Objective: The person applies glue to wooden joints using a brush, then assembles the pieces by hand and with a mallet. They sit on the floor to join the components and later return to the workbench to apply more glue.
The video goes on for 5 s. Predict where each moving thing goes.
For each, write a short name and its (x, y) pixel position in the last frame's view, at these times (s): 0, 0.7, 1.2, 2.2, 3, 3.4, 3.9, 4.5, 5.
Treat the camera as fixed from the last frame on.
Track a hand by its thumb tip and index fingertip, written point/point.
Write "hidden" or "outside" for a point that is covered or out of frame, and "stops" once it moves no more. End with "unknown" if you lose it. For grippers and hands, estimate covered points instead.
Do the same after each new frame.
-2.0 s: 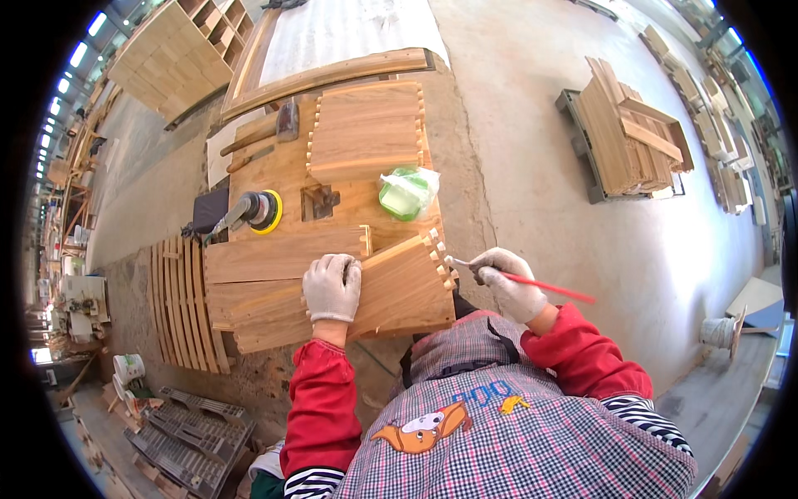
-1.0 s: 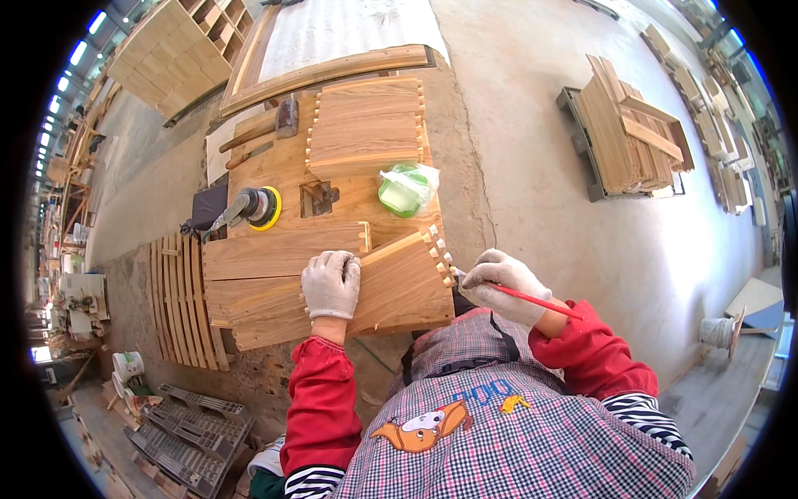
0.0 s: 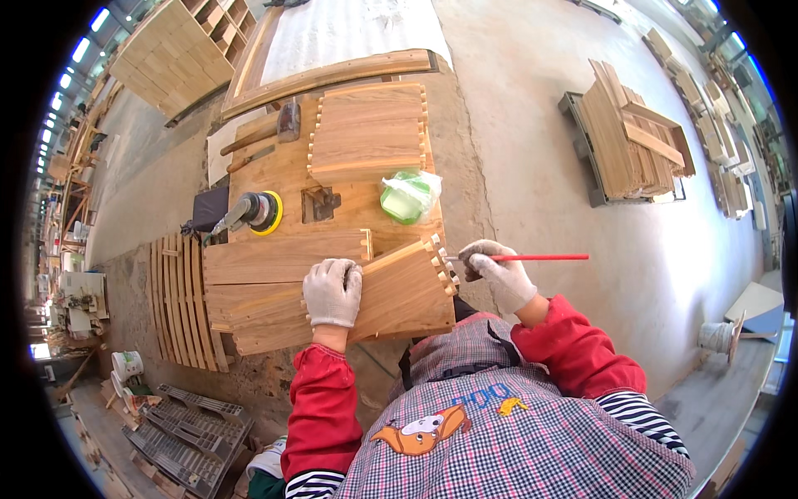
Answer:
red-handled glue brush: (519, 257) (512, 242) (510, 234) (438, 226) (492, 206) (441, 194) (472, 187) (467, 189) (473, 202)
stack of short dovetailed boards: (394, 289) (394, 288) (394, 288) (375, 292) (395, 282) stops
left hand: (357, 269)/(352, 270) (355, 269)/(350, 270) (355, 269)/(351, 270) (342, 271)/(337, 272) (362, 257)/(357, 257) (367, 258)/(363, 258) (368, 257)/(364, 257) unknown
right hand: (475, 258)/(466, 257) (468, 240)/(460, 239) (467, 230)/(457, 230) (427, 225)/(427, 192) (459, 201)/(447, 204) (413, 201)/(414, 199) (443, 188)/(438, 191) (448, 180)/(439, 186) (449, 195)/(440, 192)

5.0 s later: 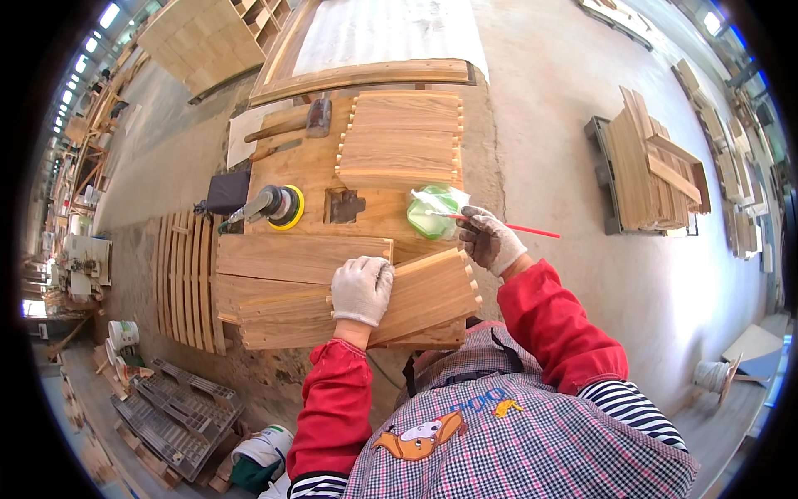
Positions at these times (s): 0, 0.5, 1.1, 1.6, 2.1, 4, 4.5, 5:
red-handled glue brush: (499, 225) (543, 245) (537, 268) (543, 267) (539, 267) (543, 275) (542, 280) (542, 284)
right hand: (476, 215)/(467, 210) (514, 239)/(504, 238) (503, 257)/(495, 256) (508, 257)/(500, 254) (508, 259)/(499, 256) (498, 267)/(491, 267) (504, 270)/(496, 268) (506, 273)/(498, 272)

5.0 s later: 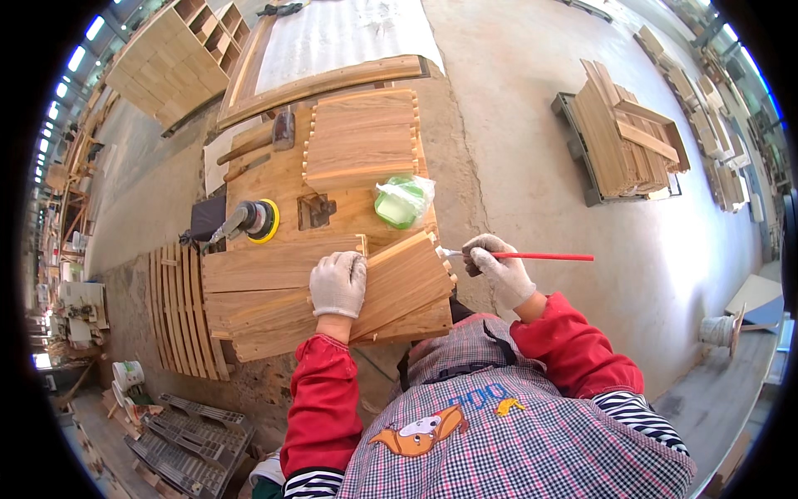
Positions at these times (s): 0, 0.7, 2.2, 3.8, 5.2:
red-handled glue brush: (516, 254) (521, 266) (525, 265) (524, 256) (528, 272)
right hand: (477, 249)/(470, 250) (475, 268)/(469, 270) (477, 263)/(469, 261) (478, 266)/(471, 270) (485, 273)/(476, 274)

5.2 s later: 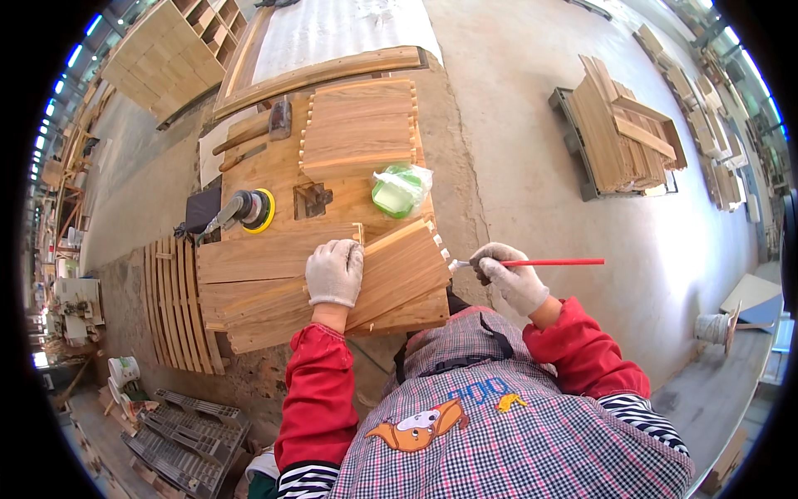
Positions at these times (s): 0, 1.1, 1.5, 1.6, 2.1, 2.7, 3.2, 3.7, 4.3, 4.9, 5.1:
red-handled glue brush: (527, 262) (508, 218) (512, 232) (511, 234) (517, 223) (490, 205) (453, 201) (407, 161) stops
right hand: (484, 262)/(475, 263) (465, 220)/(456, 221) (468, 228)/(458, 227) (468, 228)/(458, 227) (473, 223)/(464, 223) (460, 193)/(445, 195) (426, 203)/(419, 199) (439, 211)/(433, 194) (459, 246)/(436, 246) (435, 206)/(434, 186) (421, 216)/(418, 188)

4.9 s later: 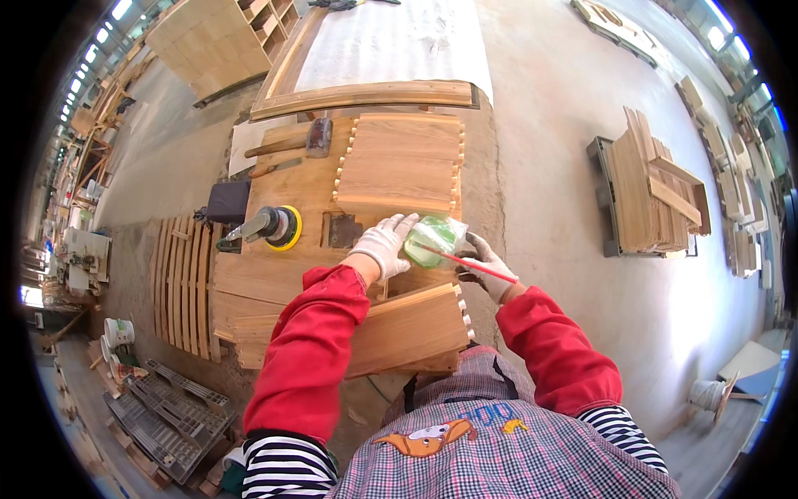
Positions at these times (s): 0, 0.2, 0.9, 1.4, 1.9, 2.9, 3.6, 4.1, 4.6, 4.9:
green glue container with plastic liner: (434, 242) (431, 244) (412, 238) (413, 232) stops
stack of short dovetailed boards: (399, 331) (399, 331) (399, 331) (394, 329) (369, 350) (281, 452) (215, 402) (190, 365) (171, 377) (163, 357)
stack of long dovetailed boards: (257, 342) (257, 342) (257, 342) (257, 342) (257, 342) (306, 333) (297, 346) (257, 347) (177, 326) (166, 321)
left hand: (405, 262)/(411, 217) (409, 261)/(408, 230) (408, 266)/(392, 262) (337, 281)/(341, 279) (389, 410)/(397, 382) (284, 466)/(286, 449) (221, 414)/(225, 404) (194, 379)/(202, 370) (174, 390)/(183, 380) (160, 371)/(171, 364)
right hand: (464, 261)/(466, 237) (449, 267)/(450, 236) (439, 247)/(434, 242) (453, 291)/(443, 285) (447, 314)/(440, 295) (328, 324)/(325, 288) (335, 343)/(344, 305) (307, 352)/(323, 335) (199, 323)/(215, 308) (184, 316)/(201, 304)

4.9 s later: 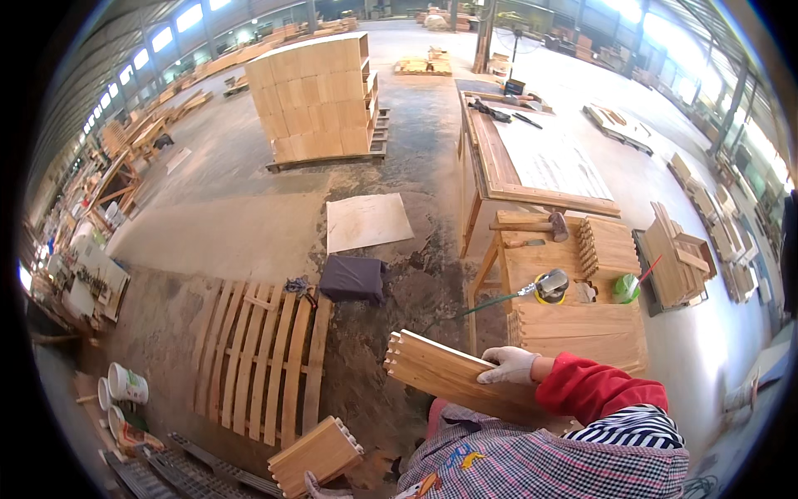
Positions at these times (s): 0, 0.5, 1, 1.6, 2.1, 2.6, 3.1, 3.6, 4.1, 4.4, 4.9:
stack of short dovetailed boards: (315, 457) (278, 338) (298, 230) (437, 139) (481, 137) (477, 128) hidden hidden hidden hidden hidden
stack of long dovetailed boards: (480, 385) (432, 294) (436, 214) (505, 171) (516, 170) (505, 121) hidden hidden hidden hidden hidden
left hand: (303, 475)/(310, 463) (262, 350)/(275, 350) (283, 238)/(293, 243) (427, 149)/(429, 156) (476, 147)/(474, 156) (430, 127)/(427, 134) (400, 108)/(402, 110) (378, 104)/(379, 105) (437, 71)/(438, 72) (427, 86)/(427, 88) (481, 70)/(478, 72)
right hand: (477, 380)/(481, 367) (430, 296)/(440, 293) (448, 222)/(456, 227) (521, 187)/(521, 194) (532, 194)/(540, 197) (493, 119)/(497, 118) (462, 80)/(463, 80) (444, 63)/(445, 65) (475, 74)/(475, 76) (485, 64)/(485, 66) (513, 70)/(513, 72)

